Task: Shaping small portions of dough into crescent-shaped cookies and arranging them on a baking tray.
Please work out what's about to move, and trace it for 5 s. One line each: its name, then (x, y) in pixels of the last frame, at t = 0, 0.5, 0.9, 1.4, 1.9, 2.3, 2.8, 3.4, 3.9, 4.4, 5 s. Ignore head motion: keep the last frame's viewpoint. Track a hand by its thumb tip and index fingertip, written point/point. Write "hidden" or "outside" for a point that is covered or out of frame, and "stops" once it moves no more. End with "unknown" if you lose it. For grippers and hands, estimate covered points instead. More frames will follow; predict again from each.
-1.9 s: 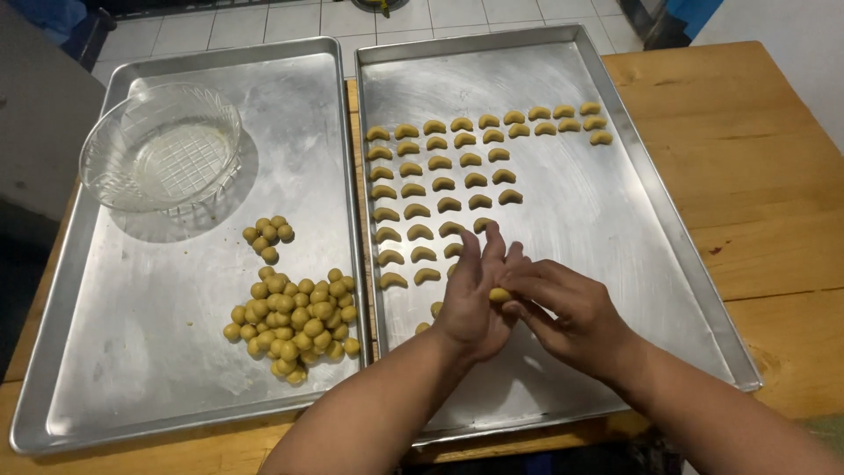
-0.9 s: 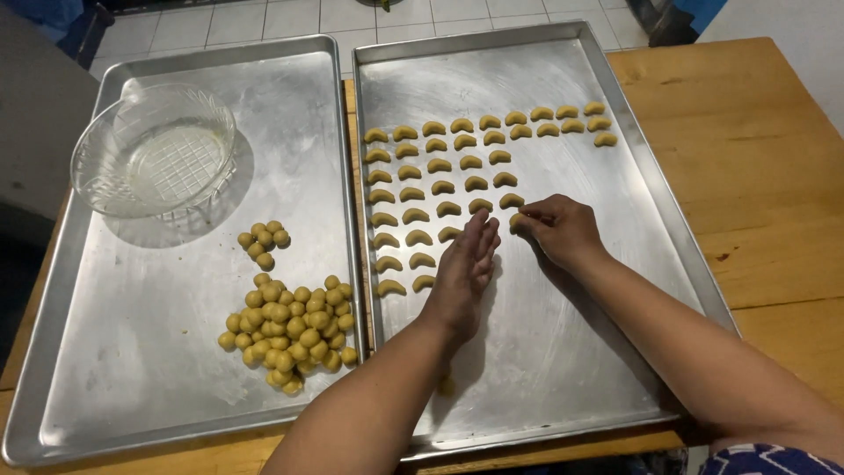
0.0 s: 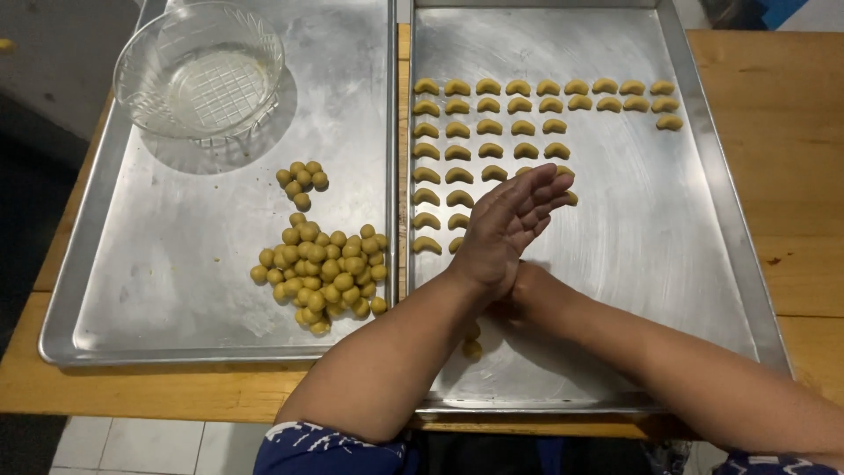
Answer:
left hand: (521, 183)/(552, 164) (525, 187)/(559, 183) (504, 189)/(595, 227) (533, 313)/(535, 247) (504, 196)/(616, 202) (504, 208)/(594, 216) (512, 204)/(605, 218) (496, 202)/(604, 223) (507, 207)/(601, 209) (515, 207)/(597, 216) (509, 192)/(614, 199)
right hand: (495, 310)/(483, 298) (550, 290)/(554, 271) (598, 288)/(570, 179) (508, 393)/(520, 262) (530, 370)/(566, 241) (518, 370)/(554, 248) (560, 300)/(608, 189) (570, 285)/(593, 169) (522, 342)/(576, 199) (498, 384)/(535, 240) (569, 305)/(607, 194)

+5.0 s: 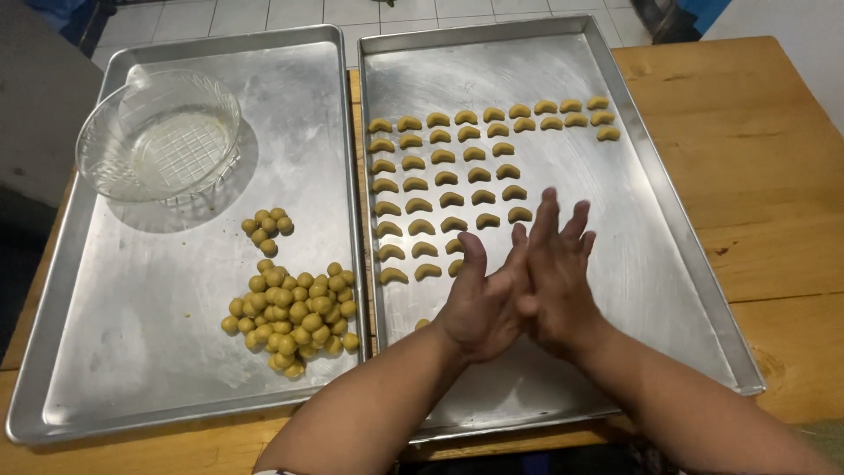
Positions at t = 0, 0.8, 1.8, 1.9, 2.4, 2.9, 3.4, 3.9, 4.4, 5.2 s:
small yellow dough piece: hidden (515, 314) hidden hidden hidden hidden hidden (522, 288) (511, 303) (510, 308)
left hand: (447, 218)/(553, 210) (451, 220)/(559, 219) (457, 238)/(549, 234) (459, 231)/(549, 231) (458, 221)/(548, 217) (447, 225)/(552, 225) (459, 226)/(555, 195) (452, 254)/(514, 218) (452, 238)/(544, 196) (432, 224)/(517, 222)
right hand: (523, 317)/(546, 207) (497, 345)/(522, 233) (536, 289)/(562, 183) (487, 331)/(521, 208) (479, 375)/(495, 241) (499, 374)/(508, 245) (488, 266)/(504, 223) (534, 288)/(567, 180) (505, 331)/(505, 217) (516, 328)/(510, 281)

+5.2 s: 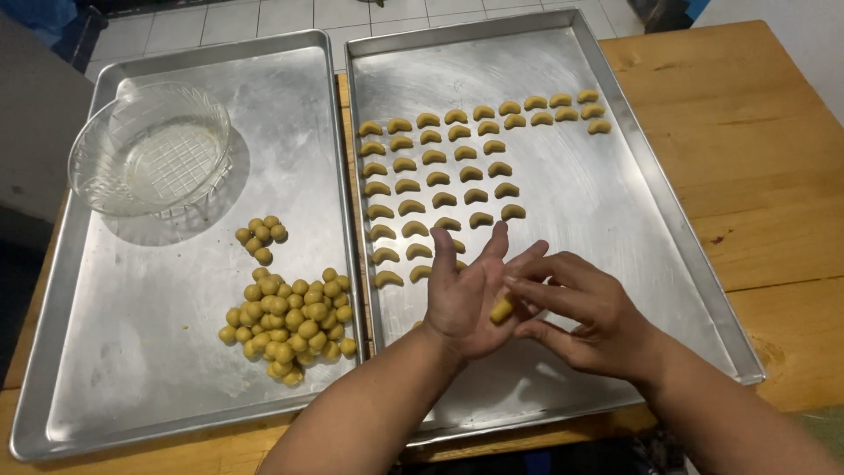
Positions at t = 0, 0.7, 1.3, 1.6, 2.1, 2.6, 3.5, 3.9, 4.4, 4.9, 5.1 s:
small yellow dough piece: (502, 310) (490, 267) (483, 241) stops
small yellow dough piece: (447, 316) (447, 316) (447, 316) (447, 316) (466, 315) (494, 309) hidden hidden hidden hidden hidden
left hand: (423, 228)/(509, 223) (483, 260)/(456, 201) (389, 208)/(395, 177) (402, 201)/(421, 177) (442, 206)/(460, 187) (437, 228)/(532, 222) (464, 241)/(551, 229) (468, 253)/(552, 240) (444, 241)/(521, 230) (437, 237)/(540, 237) (436, 245)/(538, 231)
right hand: (510, 330)/(502, 283) (497, 286)/(493, 276) (490, 241)/(495, 232) (487, 250)/(493, 231) (464, 324)/(461, 305) (511, 306)/(472, 204) (469, 417)/(479, 266) (471, 397)/(500, 237) (477, 416)/(479, 276) (486, 404)/(500, 266) (513, 320)/(549, 186)

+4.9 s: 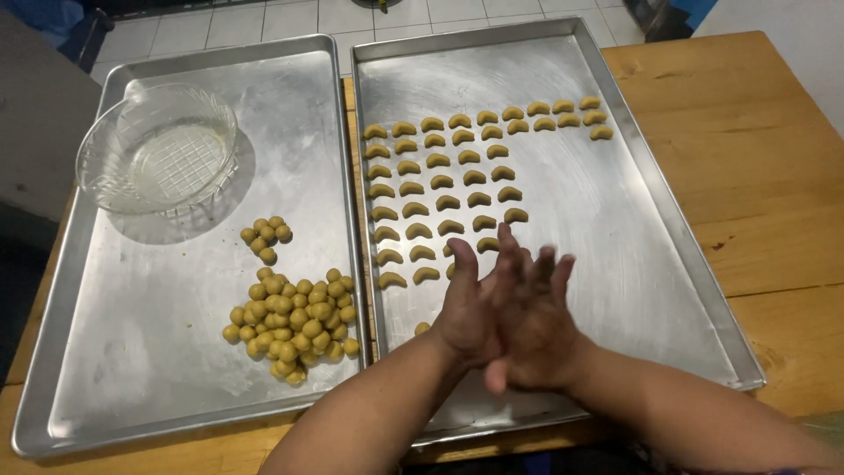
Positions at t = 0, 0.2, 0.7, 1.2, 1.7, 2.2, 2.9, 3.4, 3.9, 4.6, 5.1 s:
left hand: (443, 236)/(544, 237) (442, 243)/(542, 231) (453, 241)/(521, 212) (444, 239)/(526, 229) (443, 234)/(546, 240) (436, 231)/(547, 197) (455, 218)/(540, 209) (441, 233)/(525, 215) (453, 250)/(543, 227) (451, 255)/(519, 223) (445, 250)/(505, 209)
right hand: (490, 401)/(505, 264) (518, 317)/(554, 187) (472, 372)/(506, 229) (471, 418)/(478, 263) (495, 389)/(506, 254) (509, 334)/(520, 222) (476, 372)/(483, 235) (474, 422)/(463, 275) (506, 381)/(519, 247) (505, 341)/(515, 216) (481, 412)/(497, 252)

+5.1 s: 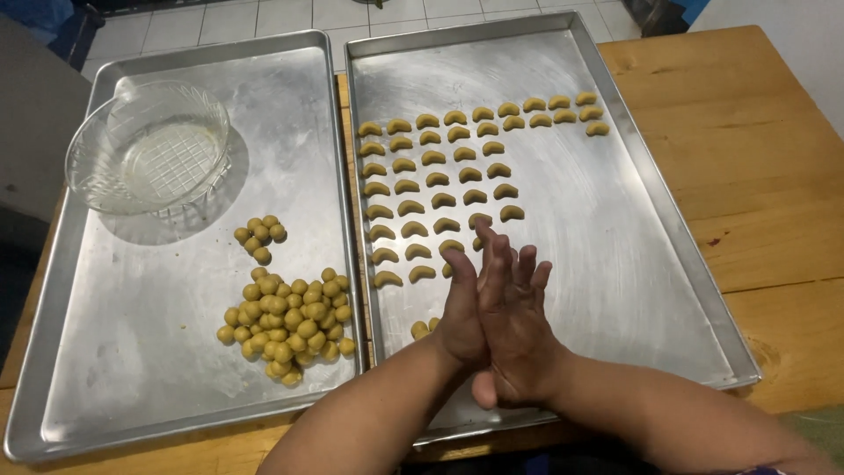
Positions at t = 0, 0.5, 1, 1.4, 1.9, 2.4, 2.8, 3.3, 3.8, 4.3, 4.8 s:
small yellow dough piece: hidden (501, 323) (498, 314) (496, 309) (494, 302) (498, 302) (517, 265) (535, 232) (515, 241) stops
small yellow dough piece: (434, 325) (434, 325) (434, 325) (434, 325) (434, 325) (434, 325) (434, 325) hidden hidden hidden (497, 279)
left hand: (440, 251)/(500, 209) (458, 265)/(525, 202) (464, 260)/(522, 195) (460, 254)/(516, 203) (442, 230)/(531, 210) (448, 240)/(486, 218) (513, 264)/(484, 211) (406, 217)/(424, 187) (408, 218)/(421, 189) (428, 217)/(452, 185) (464, 221)/(487, 206)
right hand: (477, 414)/(492, 253) (504, 374)/(517, 229) (515, 305)/(542, 191) (501, 325)/(525, 206) (493, 297)/(522, 194) (502, 308)/(498, 288) (510, 296)/(499, 292) (537, 233)/(539, 223) (520, 240)/(520, 229) (457, 343)/(442, 334) (497, 295)/(499, 274)

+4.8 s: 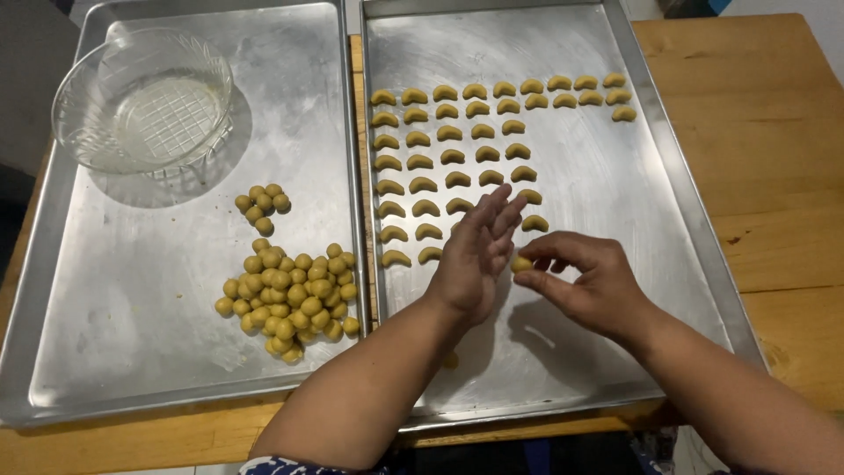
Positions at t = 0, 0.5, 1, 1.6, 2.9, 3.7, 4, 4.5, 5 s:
small yellow dough piece: (521, 264) (529, 280) (539, 297) hidden hidden hidden hidden hidden (642, 262)
left hand: (485, 199)/(507, 184) (461, 213)/(554, 213) (460, 207)/(568, 195) (483, 228)/(568, 218) (557, 175)/(631, 186) (560, 236)/(614, 197) (551, 206)/(626, 196) (569, 209)/(635, 174) (565, 195)/(630, 141)
right hand: (514, 279)/(517, 258) (484, 370)/(464, 241) (491, 309)/(543, 203) (496, 359)/(546, 207) (571, 345)/(596, 207) (588, 359)/(604, 216) (633, 280)/(673, 158) (590, 346)/(621, 196) (589, 327)/(609, 180)

